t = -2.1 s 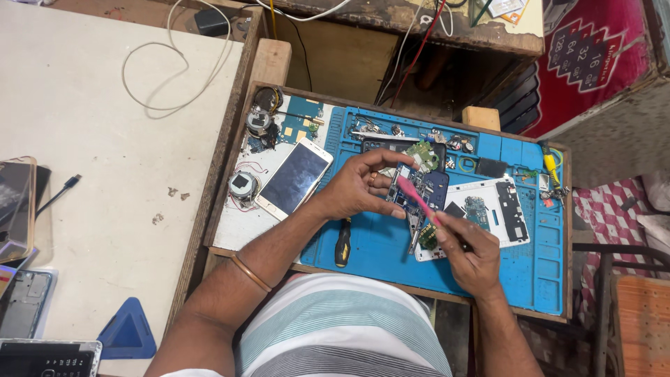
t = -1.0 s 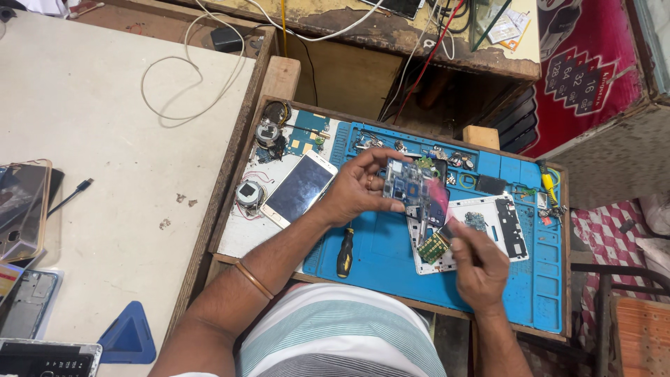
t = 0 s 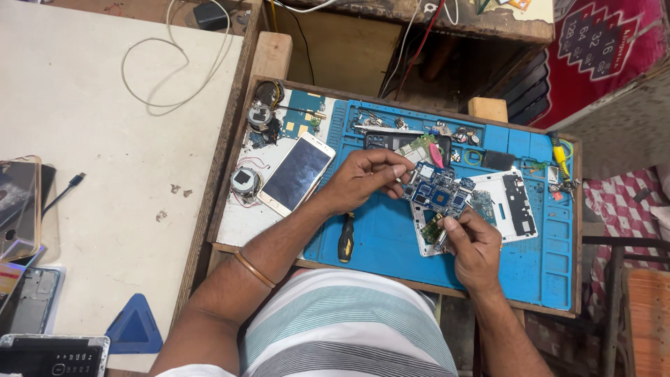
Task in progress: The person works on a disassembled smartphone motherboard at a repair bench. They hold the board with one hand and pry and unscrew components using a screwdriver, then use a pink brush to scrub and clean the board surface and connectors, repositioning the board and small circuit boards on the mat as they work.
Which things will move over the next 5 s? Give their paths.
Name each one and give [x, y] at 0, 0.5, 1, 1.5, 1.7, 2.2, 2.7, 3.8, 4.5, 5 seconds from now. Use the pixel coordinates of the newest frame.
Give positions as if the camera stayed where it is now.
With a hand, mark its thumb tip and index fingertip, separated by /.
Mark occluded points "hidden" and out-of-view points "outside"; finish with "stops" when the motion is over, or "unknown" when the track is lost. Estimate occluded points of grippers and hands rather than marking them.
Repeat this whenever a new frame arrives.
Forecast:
blue smartphone motherboard: [438, 195] [432, 197] [434, 199] [435, 199] [435, 199] [431, 194] [430, 184] stops
pink toothbrush: [441, 168] [438, 170] [444, 175] [445, 175] [445, 176] [439, 169] [435, 158] stops
left hand: [398, 170]/[410, 167] [403, 176]/[406, 176] [403, 180]/[408, 178] [403, 178]/[407, 179] [403, 178]/[407, 178] [401, 174]/[405, 174] [398, 167]/[404, 158] [409, 209]/[414, 156] stops

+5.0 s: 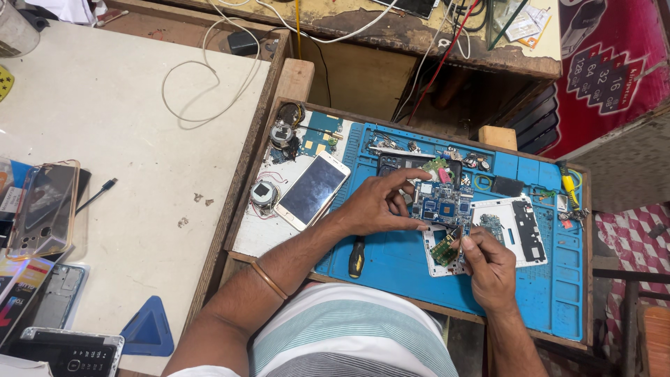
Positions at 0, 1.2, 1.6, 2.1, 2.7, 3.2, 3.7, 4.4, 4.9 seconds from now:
pink toothbrush: [445, 179] [444, 179] [444, 179] [444, 181] [443, 179] [443, 178] [483, 209] [441, 222] [441, 220]
left hand: [421, 231]/[429, 179] [420, 231]/[426, 179] [420, 232]/[426, 178] [419, 233]/[426, 181] [421, 231]/[427, 177] [420, 230]/[425, 179] [418, 217]/[416, 167] stops
right hand: [467, 241]/[455, 247] [466, 242]/[454, 248] [467, 242]/[455, 248] [466, 243]/[455, 249] [466, 242]/[455, 251] [468, 241]/[455, 249] [481, 236]/[490, 215] [452, 246]/[455, 227] [451, 245]/[454, 226]

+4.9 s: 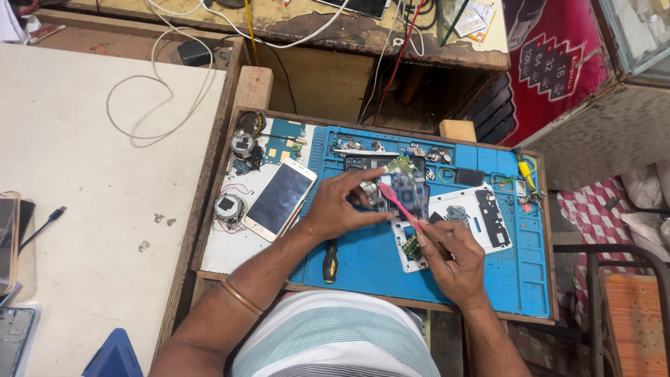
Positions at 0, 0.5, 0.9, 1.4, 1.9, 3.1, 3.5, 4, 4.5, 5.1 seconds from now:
blue smartphone motherboard: [403, 194] [396, 186] [397, 186] [397, 192] [382, 190] [364, 183] [388, 214] [392, 214] [388, 185] [400, 199]
pink toothbrush: [409, 216] [413, 210] [414, 208] [430, 201] [417, 209] [409, 219] [411, 219] [413, 216] [409, 216] [428, 219]
left hand: [388, 220]/[384, 171] [386, 212]/[376, 166] [384, 212]/[376, 165] [385, 216]/[377, 170] [376, 200]/[370, 162] [340, 170]/[360, 155] [380, 214]/[385, 182] [383, 226]/[383, 182] [379, 211]/[373, 164] [381, 223]/[384, 171]
right hand: [421, 240]/[422, 221] [426, 236]/[428, 218] [426, 234]/[427, 217] [436, 227]/[440, 210] [427, 234]/[429, 216] [419, 241]/[420, 223] [420, 240]/[420, 223] [422, 239]/[422, 223] [423, 240]/[421, 222] [428, 239]/[420, 235]

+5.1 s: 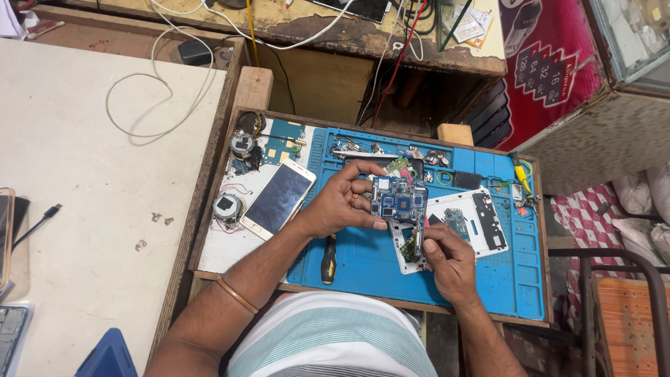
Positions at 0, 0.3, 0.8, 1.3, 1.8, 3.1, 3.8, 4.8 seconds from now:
pink toothbrush: [426, 222] [411, 179] [415, 184] [415, 186] [414, 186] [414, 183] [408, 176] [415, 218]
right hand: [426, 242]/[417, 237] [428, 238]/[423, 243] [430, 237]/[424, 242] [430, 238]/[424, 243] [429, 238]/[423, 244] [431, 237]/[425, 242] [429, 236]/[424, 240] [423, 242]/[425, 222]

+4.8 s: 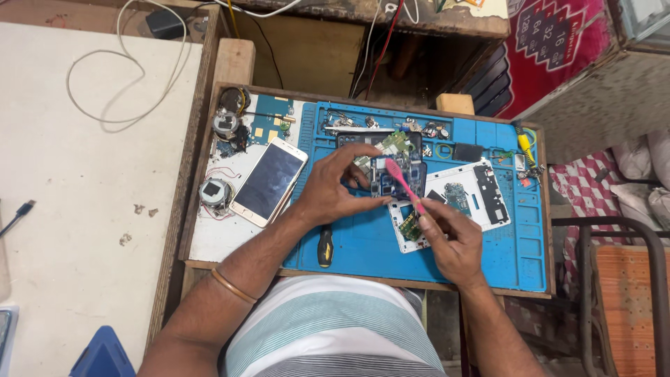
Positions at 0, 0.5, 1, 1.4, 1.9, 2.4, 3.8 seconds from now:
blue smartphone motherboard: [399, 179] [393, 175] [389, 167] [404, 213] [402, 210] [402, 209] [400, 184]
pink toothbrush: [414, 197] [407, 197] [437, 181] [451, 178] [445, 181] [450, 178] [411, 197]
left hand: [386, 205]/[377, 155] [382, 199]/[374, 151] [378, 192]/[368, 146] [382, 233]/[394, 183] [383, 232]/[394, 183] [383, 231]/[393, 182] [386, 211]/[384, 160]
right hand: [423, 221]/[424, 200] [421, 219]/[421, 200] [442, 205]/[448, 186] [435, 214]/[438, 195] [426, 214]/[431, 198] [428, 215]/[436, 199] [420, 221]/[424, 199]

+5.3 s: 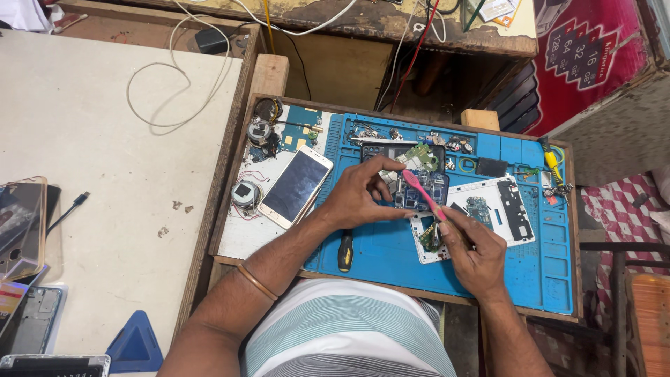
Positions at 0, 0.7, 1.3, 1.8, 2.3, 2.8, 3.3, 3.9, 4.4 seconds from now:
blue smartphone motherboard: [421, 193] [407, 167] [403, 158] [426, 206] [428, 210] [427, 211] [425, 205] [424, 203] [420, 190]
pink toothbrush: [431, 204] [441, 196] [468, 185] [446, 187] [445, 188] [446, 188] [440, 185] [440, 185] [431, 170]
left hand: [406, 216]/[402, 168] [400, 195]/[387, 150] [393, 181]/[377, 139] [406, 229]/[411, 175] [408, 232]/[418, 177] [407, 236]/[413, 185] [408, 232]/[409, 180] [408, 232]/[409, 178] [406, 216]/[398, 168]
right hand: [442, 227]/[445, 207] [451, 222]/[458, 204] [467, 218]/[469, 201] [452, 228]/[444, 225] [455, 227]/[449, 231] stops

